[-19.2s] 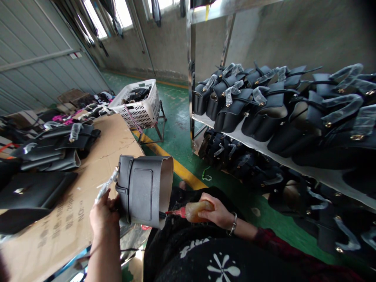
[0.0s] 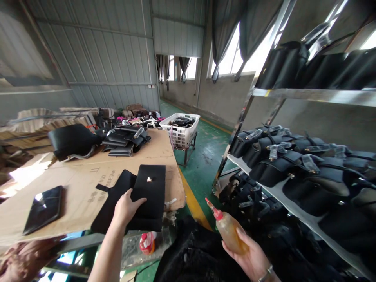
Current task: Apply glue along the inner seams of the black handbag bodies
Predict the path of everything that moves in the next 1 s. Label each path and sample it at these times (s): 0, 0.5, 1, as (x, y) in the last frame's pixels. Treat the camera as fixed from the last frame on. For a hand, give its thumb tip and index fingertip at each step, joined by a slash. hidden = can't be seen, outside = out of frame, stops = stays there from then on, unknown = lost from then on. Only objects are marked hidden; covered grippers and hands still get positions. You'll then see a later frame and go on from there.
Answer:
glue squeeze bottle with red nozzle: (230, 232) (228, 217) (215, 198)
black handbag body with open flap and gold clasp: (145, 196) (153, 197) (163, 199)
right hand: (235, 227)/(230, 222) (232, 214)/(235, 211) (219, 197)/(221, 198)

